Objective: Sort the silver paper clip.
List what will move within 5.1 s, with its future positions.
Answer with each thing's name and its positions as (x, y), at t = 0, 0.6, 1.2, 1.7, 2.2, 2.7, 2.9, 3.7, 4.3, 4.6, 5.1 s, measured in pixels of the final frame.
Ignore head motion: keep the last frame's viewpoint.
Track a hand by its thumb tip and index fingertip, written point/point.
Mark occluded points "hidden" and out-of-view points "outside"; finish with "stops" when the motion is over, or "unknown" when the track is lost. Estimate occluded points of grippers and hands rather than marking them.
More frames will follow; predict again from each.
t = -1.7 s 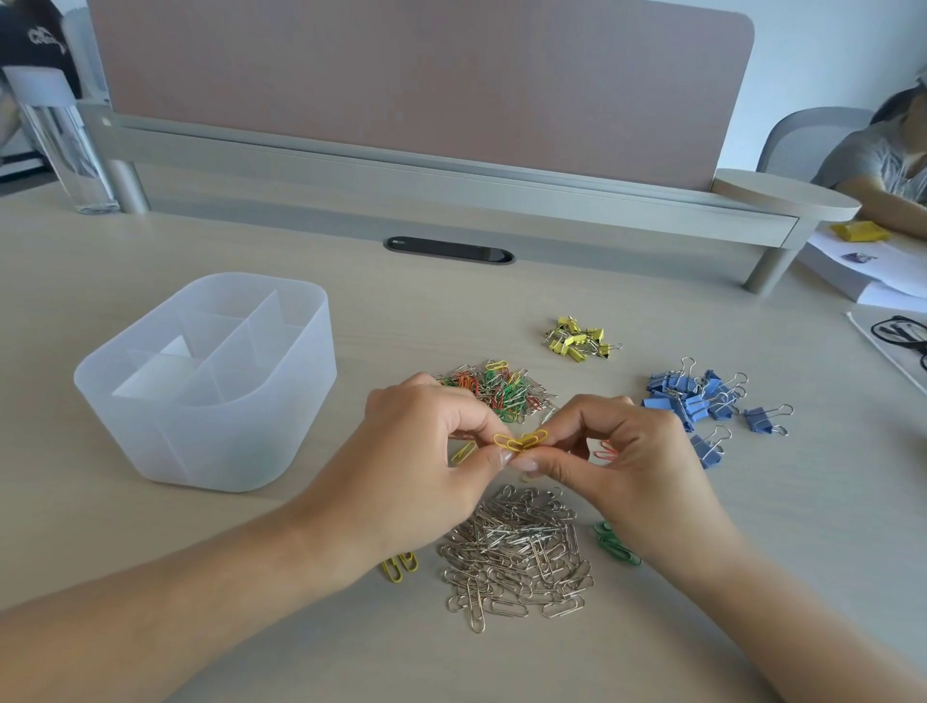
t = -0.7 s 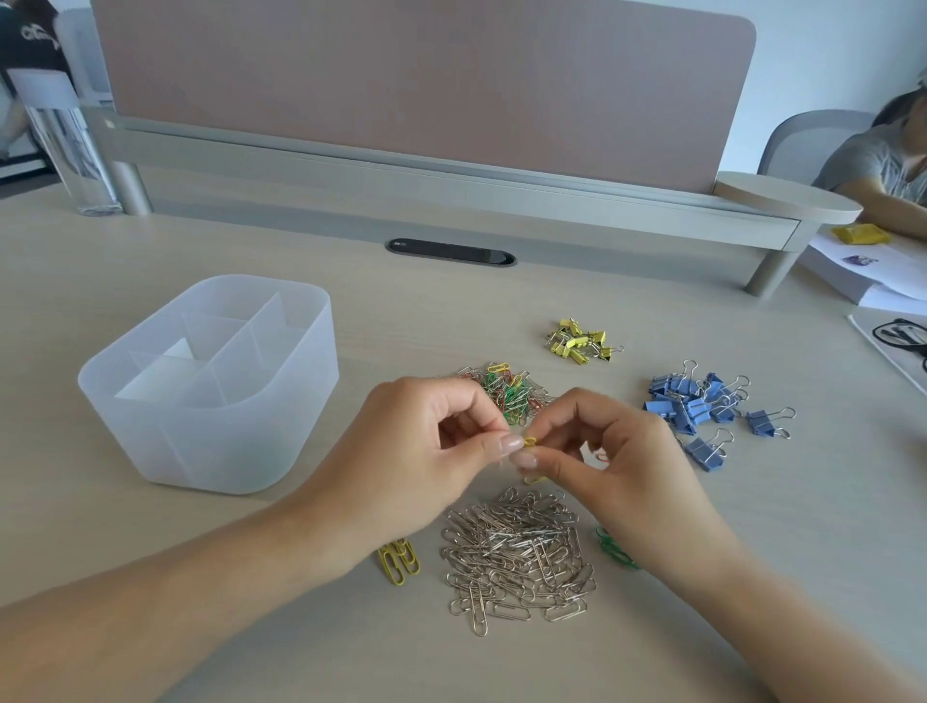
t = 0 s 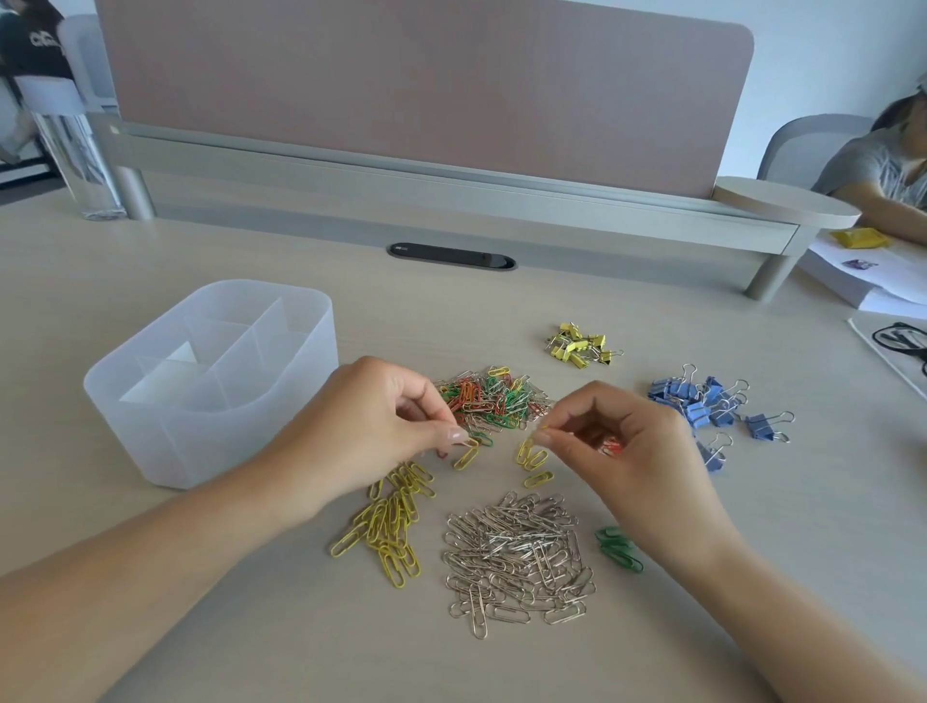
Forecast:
yellow paper clip: (466, 457) (462, 487) (461, 501) hidden hidden hidden hidden hidden hidden hidden hidden
yellow paper clip: (527, 448) (530, 456) (511, 467) (471, 488) hidden hidden hidden hidden hidden hidden hidden
red paper clip: hidden hidden hidden (464, 442) (464, 442) (459, 450) (486, 464) (563, 467) hidden hidden hidden
red paper clip: hidden hidden hidden hidden hidden hidden hidden (428, 434) (471, 444) (465, 440) (472, 443)
left hand: (468, 429)/(457, 434) (419, 452)/(463, 453) (441, 467)/(488, 488) (395, 416)/(450, 443) (410, 442)/(451, 480) (400, 414)/(449, 445) (420, 426)/(469, 440) (381, 409)/(435, 423) (378, 410)/(441, 393) (405, 426)/(479, 407) (408, 419)/(474, 428)
right hand: (536, 436)/(548, 438) (539, 458)/(530, 444) (517, 468)/(517, 462) (515, 466)/(489, 452) (553, 454)/(492, 451) (536, 463)/(473, 447) (561, 454)/(493, 457) (606, 435)/(555, 462) (552, 464)/(483, 443) (542, 452)/(481, 426) (548, 471)/(473, 456)

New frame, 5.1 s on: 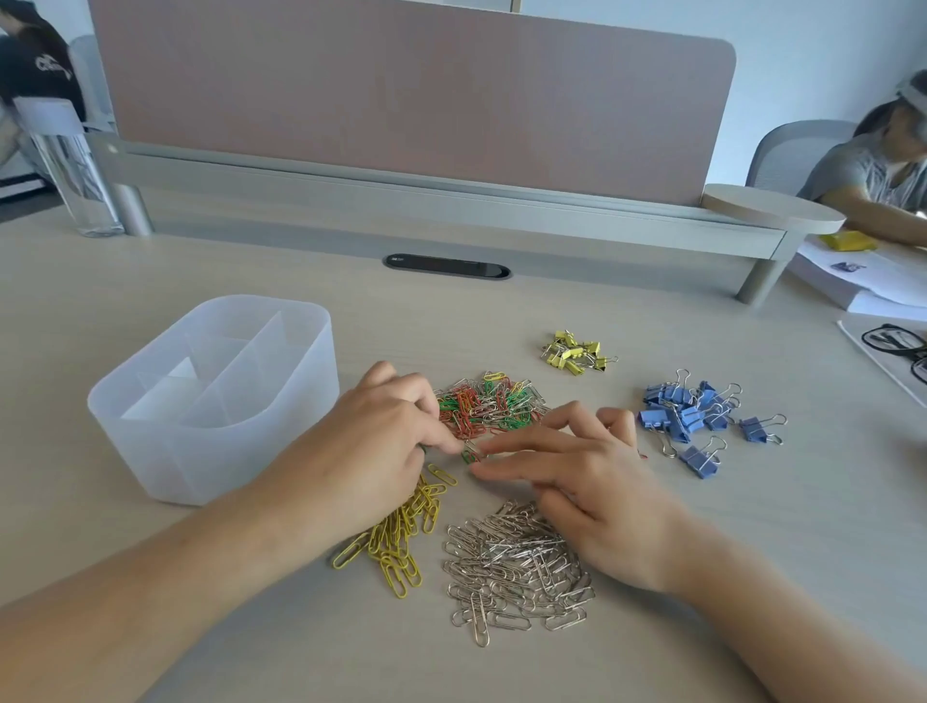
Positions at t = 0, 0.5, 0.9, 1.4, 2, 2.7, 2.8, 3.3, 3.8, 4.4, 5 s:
red paper clip: (471, 452) (479, 455) (551, 463) (574, 452) hidden hidden hidden hidden hidden hidden hidden
green paper clip: (469, 454) (470, 464) (482, 463) (553, 489) (572, 497) (572, 497) (581, 501) (609, 525) hidden hidden hidden
green paper clip: hidden hidden hidden hidden hidden hidden hidden hidden (519, 433) (535, 458) (548, 477)
left hand: (407, 429)/(473, 437) (413, 436)/(477, 440) (425, 440)/(488, 444) (508, 487)/(550, 462) (513, 531)/(568, 532) (510, 506)/(558, 514) (512, 502)/(562, 492) (486, 460)/(530, 460) (461, 442)/(496, 437) (472, 463)/(523, 447) (466, 450)/(513, 437)
right hand: (545, 478)/(472, 465) (554, 478)/(479, 463) (607, 433)/(568, 437) (573, 447)/(573, 449) (567, 484)/(555, 484) (606, 406)/(585, 451) (587, 411)/(569, 460) (580, 436)/(536, 419) (591, 437)/(521, 417) (603, 447)/(526, 435) (594, 466)/(516, 462)

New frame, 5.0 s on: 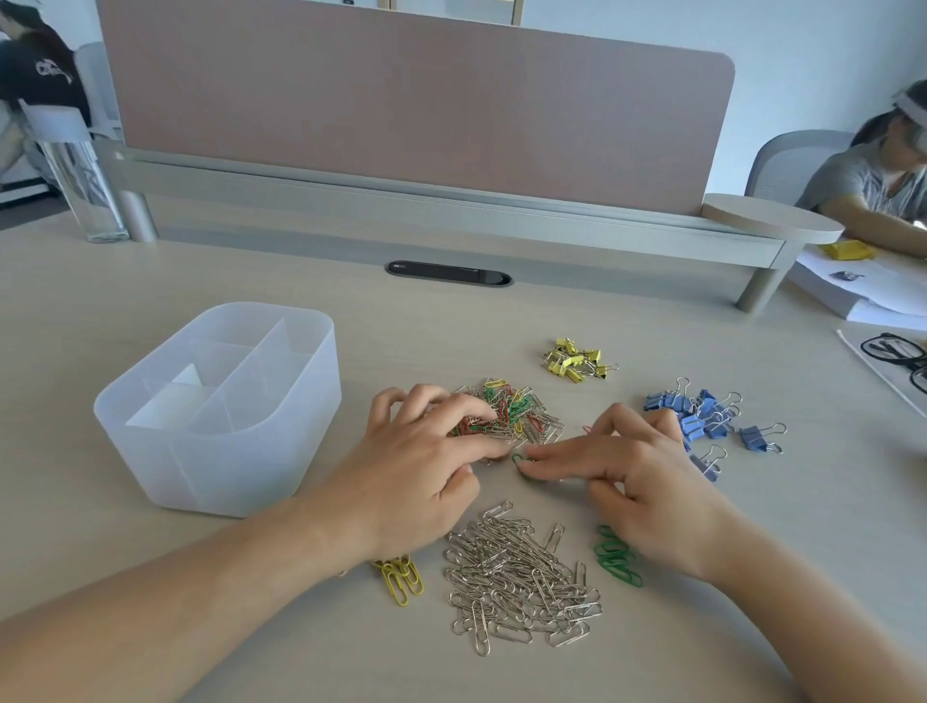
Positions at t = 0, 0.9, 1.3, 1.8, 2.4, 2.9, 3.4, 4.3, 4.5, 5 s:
green paper clip: (549, 485) (583, 537) stops
silver paper clip: hidden (599, 496) (553, 490) (553, 490) (553, 490) (553, 490) (553, 490) hidden hidden hidden
left hand: (468, 458)/(514, 445) (474, 477)/(537, 473) (501, 517)/(570, 501) (490, 510)/(550, 530) (411, 425)/(461, 426) (444, 460)/(502, 444) (475, 462)/(517, 443) (475, 457)/(520, 451) (483, 470)/(527, 480) (483, 463)/(516, 469)
right hand: (595, 474)/(517, 469) (600, 491)/(604, 492) (580, 447)/(592, 471) (598, 422)/(612, 483) (576, 444)/(561, 462) (609, 461)/(541, 437) (602, 450)/(550, 414) (627, 455)/(559, 455) (614, 464)/(542, 444) (620, 464)/(547, 438)

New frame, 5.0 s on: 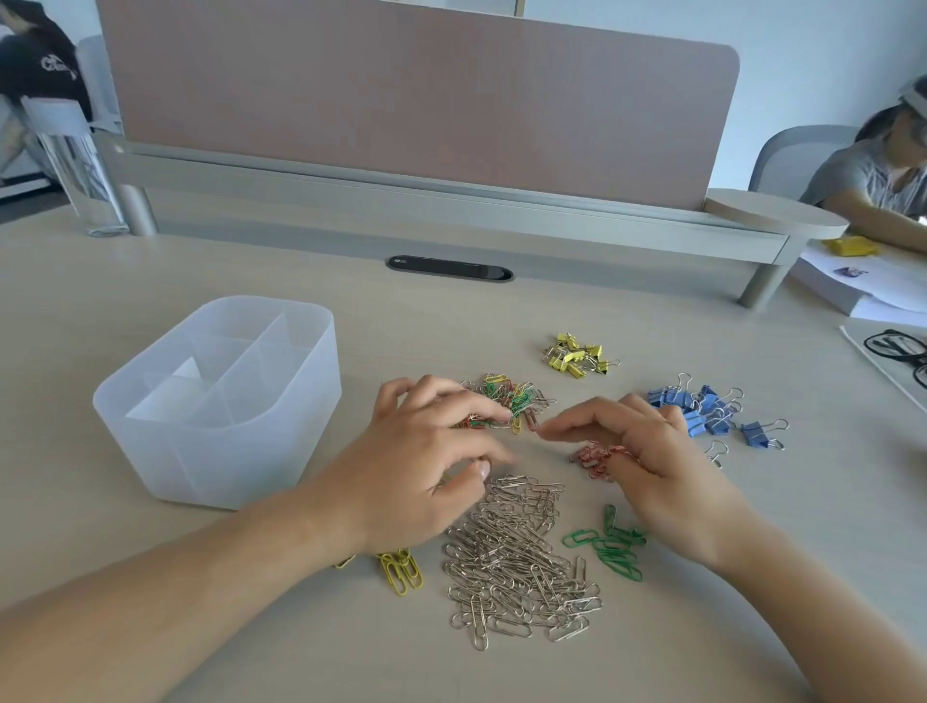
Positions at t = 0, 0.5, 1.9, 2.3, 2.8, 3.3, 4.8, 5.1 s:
left hand: (482, 457)/(516, 464) (481, 450)/(519, 468) (466, 435)/(508, 424) (426, 419)/(472, 428) (412, 415)/(460, 437) (404, 412)/(456, 429) (425, 436)/(493, 449) (489, 475)/(543, 448)
right hand: (619, 459)/(546, 432) (601, 456)/(537, 417) (593, 453)/(527, 410) (598, 446)/(531, 446) (615, 442)/(559, 441) (566, 487)/(483, 450) (586, 448)/(519, 439) (619, 436)/(548, 431)

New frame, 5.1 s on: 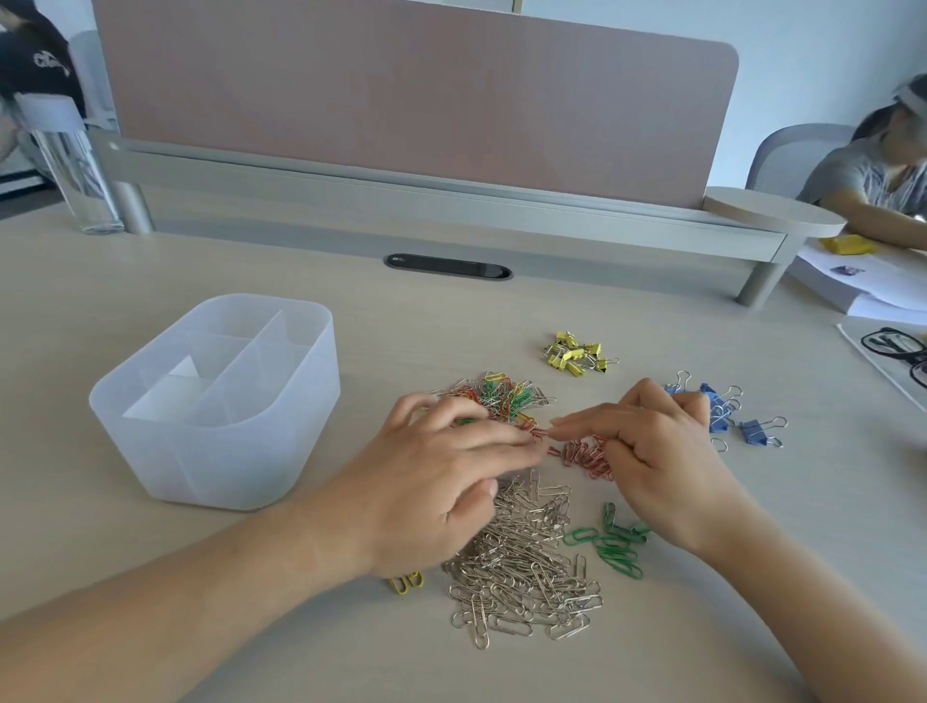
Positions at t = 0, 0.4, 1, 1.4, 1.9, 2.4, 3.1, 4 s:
green paper clip: (523, 457) (528, 460) (562, 473) (592, 500) (598, 517) hidden hidden hidden
left hand: (490, 474)/(544, 447) (497, 484)/(537, 493) (513, 498)/(553, 504) (514, 492)/(550, 502) (525, 538)/(576, 526) (513, 510)/(560, 515) (482, 450)/(517, 439) (457, 440)/(498, 438)
right hand: (620, 435)/(548, 430) (600, 446)/(528, 452) (632, 462)/(553, 464) (632, 455)/(582, 480) (623, 472)/(579, 495) (630, 485)/(595, 516) (597, 467)/(523, 465) (584, 459)/(511, 433)

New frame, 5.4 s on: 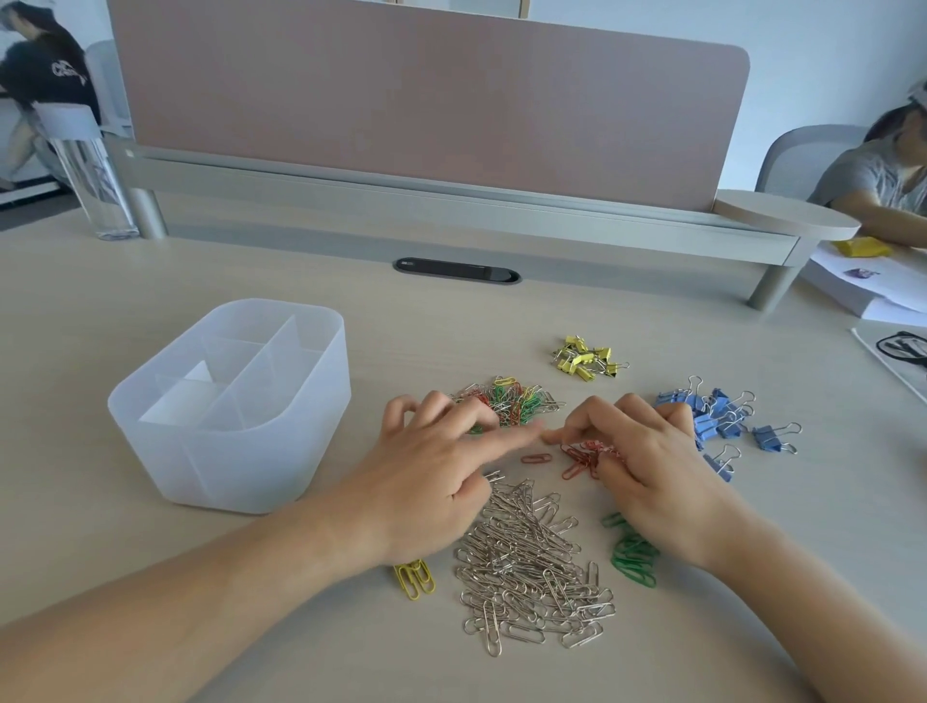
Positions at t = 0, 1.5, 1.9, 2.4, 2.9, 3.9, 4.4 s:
bunch of silver paper clips: (530, 565) (530, 565) (530, 565) (530, 565) (518, 568) (538, 557) (540, 504)
left hand: (473, 461)/(546, 419) (445, 439)/(481, 395) (457, 442)/(508, 439) (451, 469)/(505, 484) (478, 505)/(514, 507) (531, 573)/(529, 510) (527, 501)/(529, 495)
right hand: (610, 454)/(563, 438) (578, 470)/(532, 445) (594, 464)/(544, 449) (586, 477)/(520, 459) (557, 497)/(512, 484) (538, 597)/(506, 498) (522, 511)/(520, 489)

